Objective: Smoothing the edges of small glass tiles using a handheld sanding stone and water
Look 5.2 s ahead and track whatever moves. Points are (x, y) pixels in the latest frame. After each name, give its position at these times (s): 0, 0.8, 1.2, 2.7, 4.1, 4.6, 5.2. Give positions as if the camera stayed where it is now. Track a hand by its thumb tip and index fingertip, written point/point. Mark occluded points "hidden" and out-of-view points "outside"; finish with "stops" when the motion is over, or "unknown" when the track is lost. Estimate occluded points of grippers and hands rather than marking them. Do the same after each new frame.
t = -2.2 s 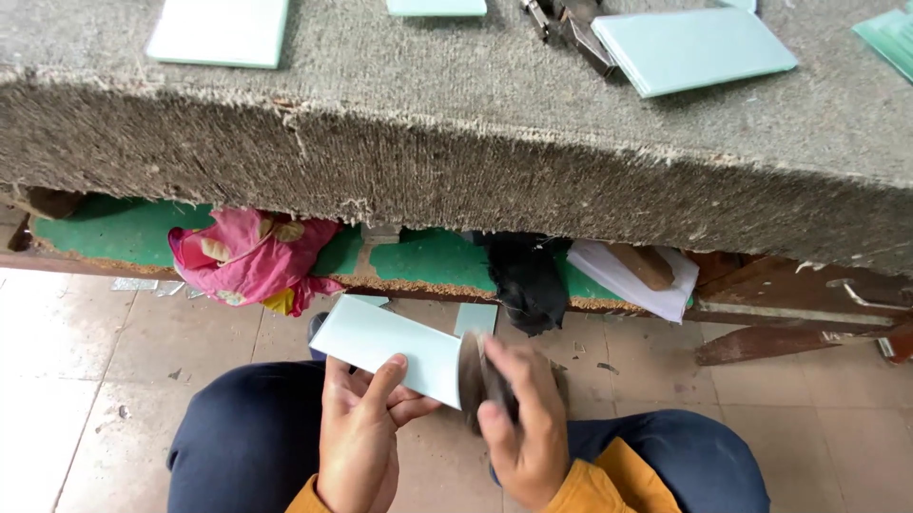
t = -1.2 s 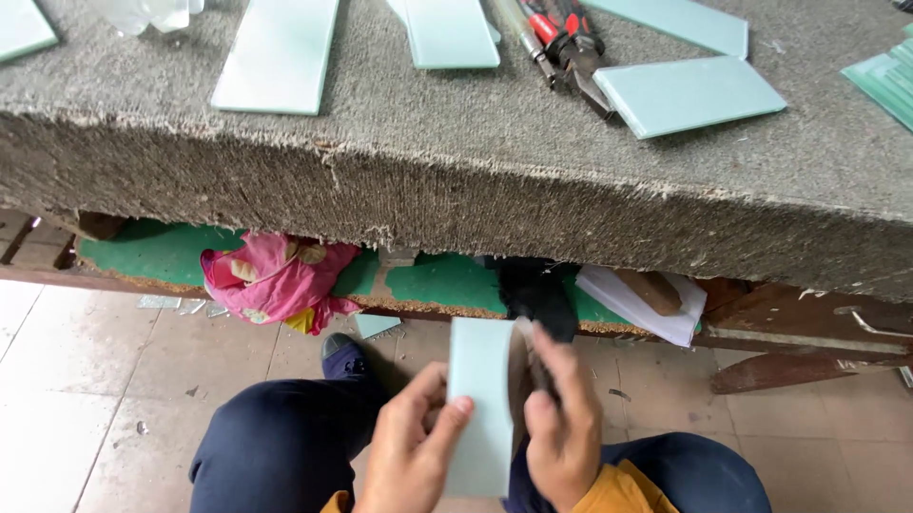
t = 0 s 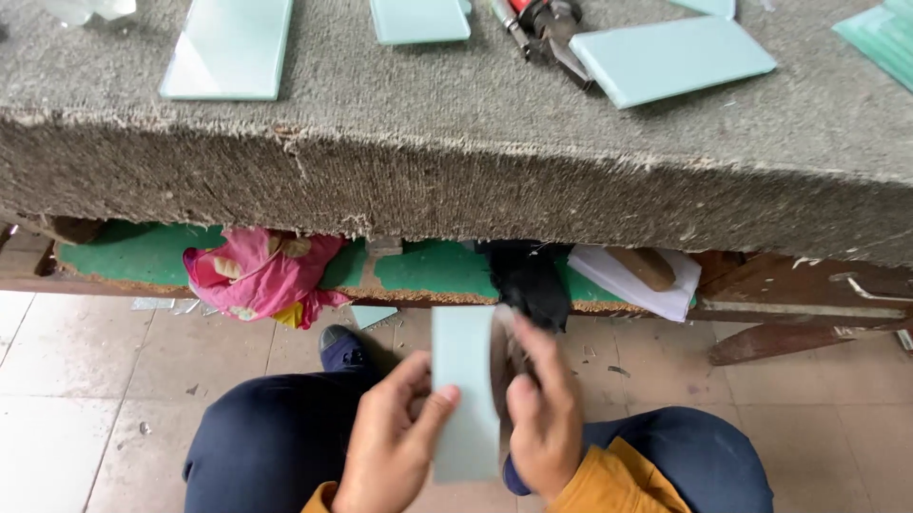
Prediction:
pale green rectangular glass tile: (466, 393) (418, 372) (475, 402) (454, 393) (456, 396) (414, 371) (498, 411)
round dark sanding stone disc: (508, 368) (464, 427) (525, 357) (498, 390) (502, 387) (465, 430) (578, 318)
left hand: (450, 386)/(456, 380) (415, 367)/(426, 357) (455, 385)/(466, 371) (452, 387)/(448, 399) (440, 389)/(445, 382) (411, 368)/(420, 355) (482, 408)/(486, 411)
right hand: (518, 391)/(503, 334) (489, 433)/(471, 373) (534, 381)/(526, 325) (520, 384)/(511, 333) (507, 413)/(495, 352) (486, 443)/(472, 377) (603, 318)/(588, 274)

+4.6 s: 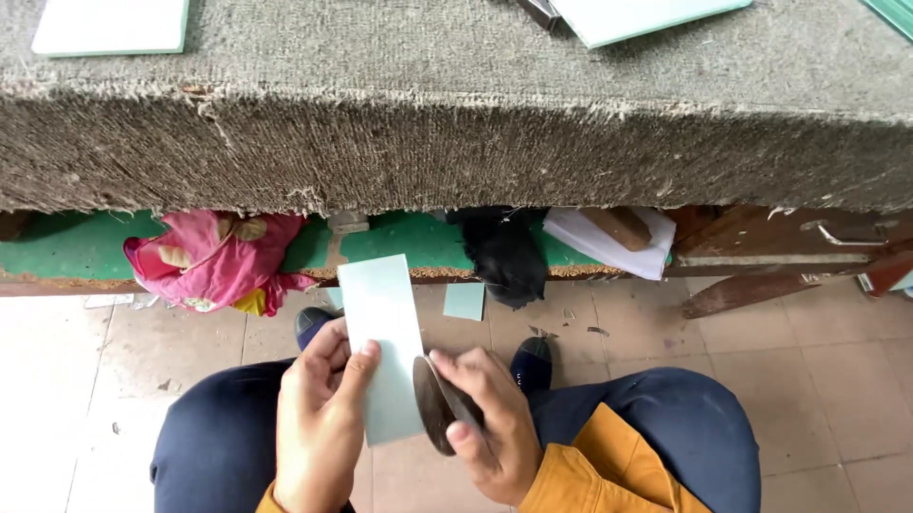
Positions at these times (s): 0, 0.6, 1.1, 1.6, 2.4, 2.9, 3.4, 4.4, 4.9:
pale green rectangular glass tile: (387, 349) (476, 382) (437, 365) (444, 381) (443, 380) (451, 371) (450, 367) (449, 371) (452, 374)
round dark sanding stone disc: (442, 405) (553, 281) (507, 313) (483, 336) (478, 354) (493, 330) (495, 324) (486, 324) (485, 333)
left hand: (383, 346)/(392, 331) (460, 381)/(464, 383) (439, 367)/(419, 371) (448, 383)/(432, 393) (446, 387)/(441, 384) (450, 384)/(441, 386) (449, 380)/(440, 385) (452, 387)/(441, 389) (456, 387)/(445, 386)
right hand: (465, 417)/(448, 350) (579, 280)/(562, 235) (529, 324)/(523, 274) (506, 343)/(500, 292) (501, 353)/(492, 302) (512, 343)/(505, 292) (513, 331)/(505, 287) (508, 330)/(498, 291) (507, 340)/(498, 292)

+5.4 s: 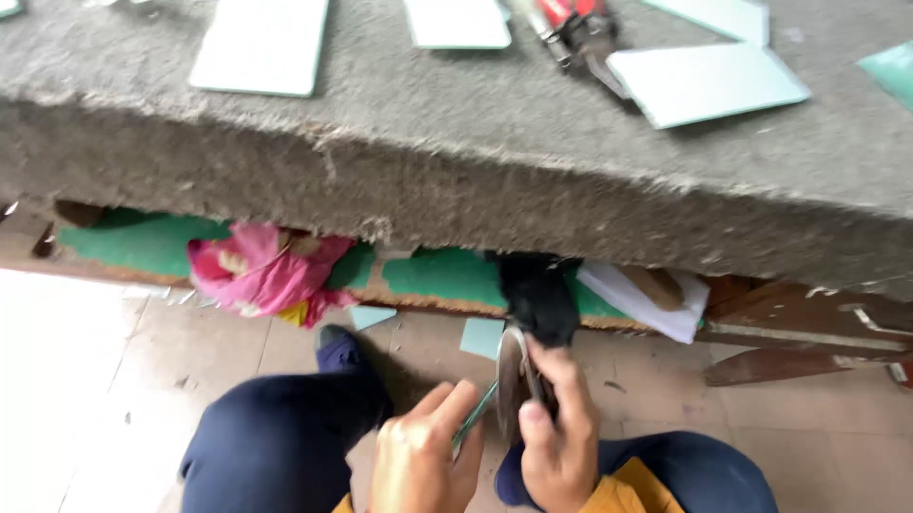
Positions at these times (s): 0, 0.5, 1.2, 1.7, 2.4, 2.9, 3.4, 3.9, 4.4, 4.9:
pale green rectangular glass tile: (475, 413) (427, 367) (424, 374) (424, 377) (424, 377) (424, 376) (427, 382) (457, 377) (435, 386) (443, 431)
round dark sanding stone disc: (515, 385) (512, 394) (515, 383) (517, 384) (516, 395) (514, 390) (521, 402) (538, 358) (549, 353) (557, 350)
left hand: (474, 415)/(467, 416) (431, 376)/(463, 366) (430, 382)/(473, 378) (429, 389)/(473, 378) (425, 389)/(471, 375) (425, 389)/(472, 376) (431, 390)/(477, 377) (451, 379)/(464, 367) (422, 364)/(417, 340) (443, 413)/(434, 396)
right hand: (536, 380)/(530, 333) (540, 398)/(516, 344) (531, 377)/(503, 340) (534, 375)/(505, 345) (540, 390)/(513, 349) (537, 384)/(509, 344) (539, 383)/(511, 345) (554, 344)/(539, 322) (569, 335)/(551, 318) (577, 330)/(558, 314)

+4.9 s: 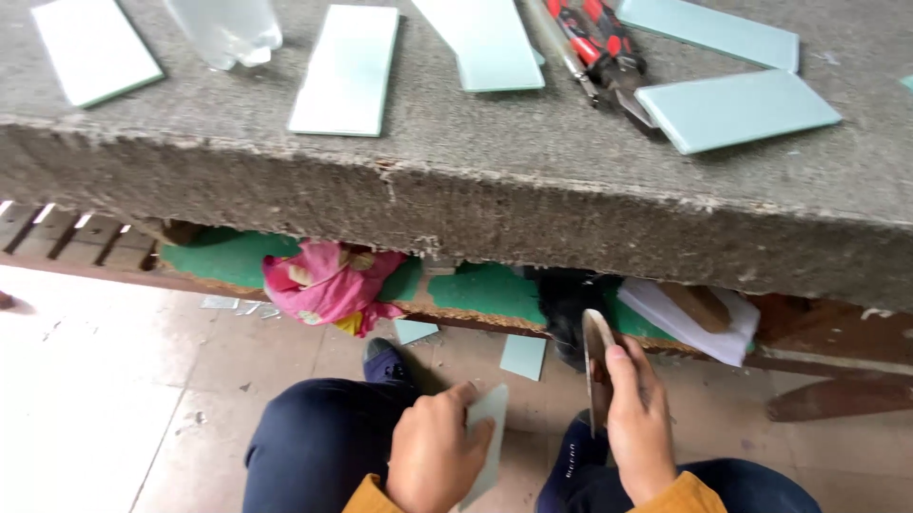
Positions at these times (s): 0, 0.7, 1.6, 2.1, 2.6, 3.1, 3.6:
pale green rectangular glass tile: (484, 445) (514, 384) (468, 382) (467, 387) (460, 381) (472, 388) (516, 425)
round dark sanding stone disc: (596, 370) (632, 361) (551, 396) (543, 399) (521, 423) (501, 455) (567, 375)
left hand: (483, 427)/(475, 411) (506, 422)/(502, 382) (467, 374)/(473, 357) (460, 370)/(457, 360) (455, 366)/(453, 359) (474, 383)/(473, 377) (513, 410)/(514, 404)
right hand: (616, 350)/(598, 335) (661, 339)/(655, 325) (571, 384)/(550, 347) (562, 391)/(544, 350) (540, 429)/(521, 375) (511, 476)/(501, 412) (570, 409)/(569, 358)

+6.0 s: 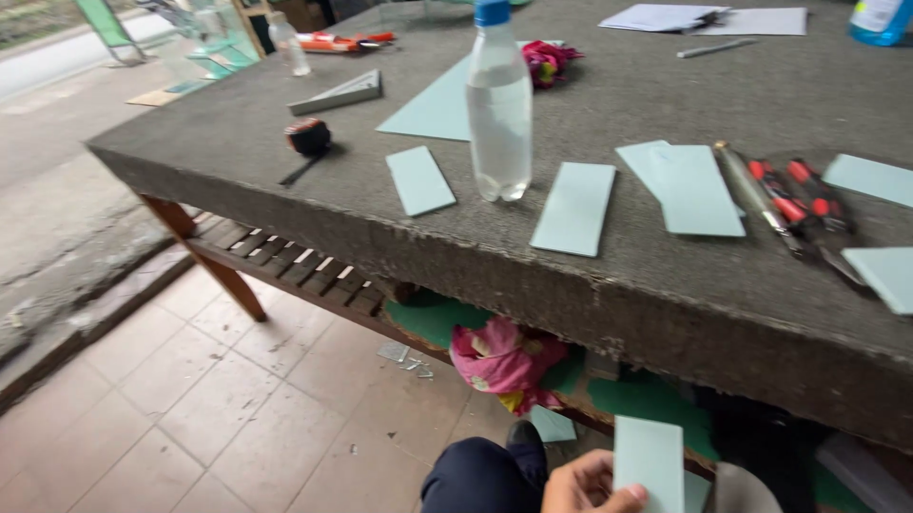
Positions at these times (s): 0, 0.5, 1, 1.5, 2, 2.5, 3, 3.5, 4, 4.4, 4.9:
pale green rectangular glass tile: (649, 473) (641, 502) (646, 512) outside outside (626, 489) outside outside outside outside (625, 491)
round dark sanding stone disc: hidden outside outside outside (763, 493) outside outside outside outside outside outside
left hand: (644, 480)/(640, 465) (638, 483)/(637, 470) (643, 491)/(646, 479) outside outside (623, 484)/(624, 472) outside outside outside/(659, 505) (653, 507)/(653, 506) (625, 479)/(622, 470)

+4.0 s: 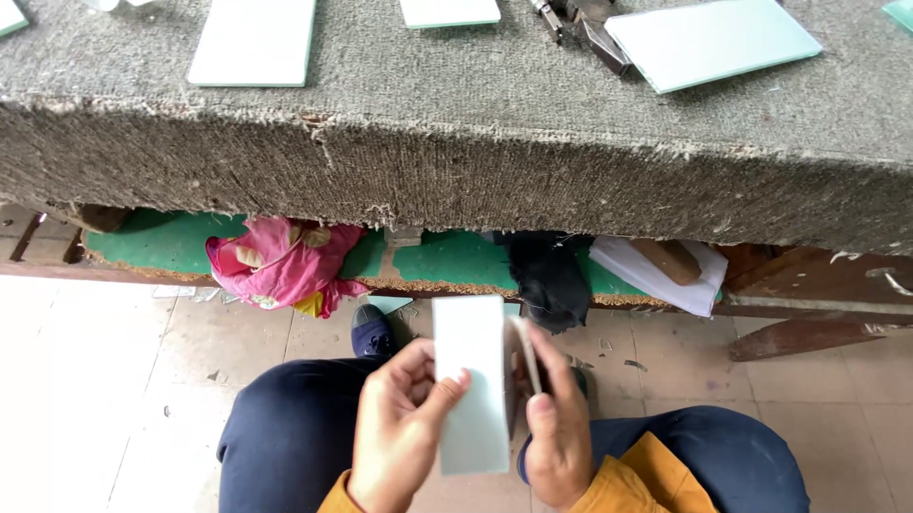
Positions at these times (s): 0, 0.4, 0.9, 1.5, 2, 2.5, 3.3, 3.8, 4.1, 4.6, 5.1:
pale green rectangular glass tile: (471, 385) (467, 384) (435, 365) (429, 363) (455, 375) (472, 385) (440, 371) (467, 377) (466, 375) (497, 399) (476, 384)
round dark sanding stone disc: (521, 375) (513, 379) (493, 404) (480, 433) (503, 399) (520, 374) (490, 401) (520, 392) (519, 392) (557, 346) (527, 393)
left hand: (468, 373)/(468, 363) (462, 368)/(463, 367) (433, 354)/(430, 345) (424, 351)/(423, 348) (449, 362)/(449, 350) (466, 371)/(468, 365) (435, 360)/(436, 354) (463, 369)/(466, 353) (460, 367)/(463, 352) (495, 388)/(488, 395) (474, 374)/(475, 366)
right hand: (546, 400)/(532, 330) (542, 398)/(527, 332) (517, 432)/(492, 358) (500, 468)/(474, 389) (525, 433)/(510, 359) (542, 395)/(532, 327) (510, 434)/(497, 368) (540, 426)/(529, 350) (539, 428)/(536, 356) (579, 377)/(575, 305) (550, 425)/(547, 355)

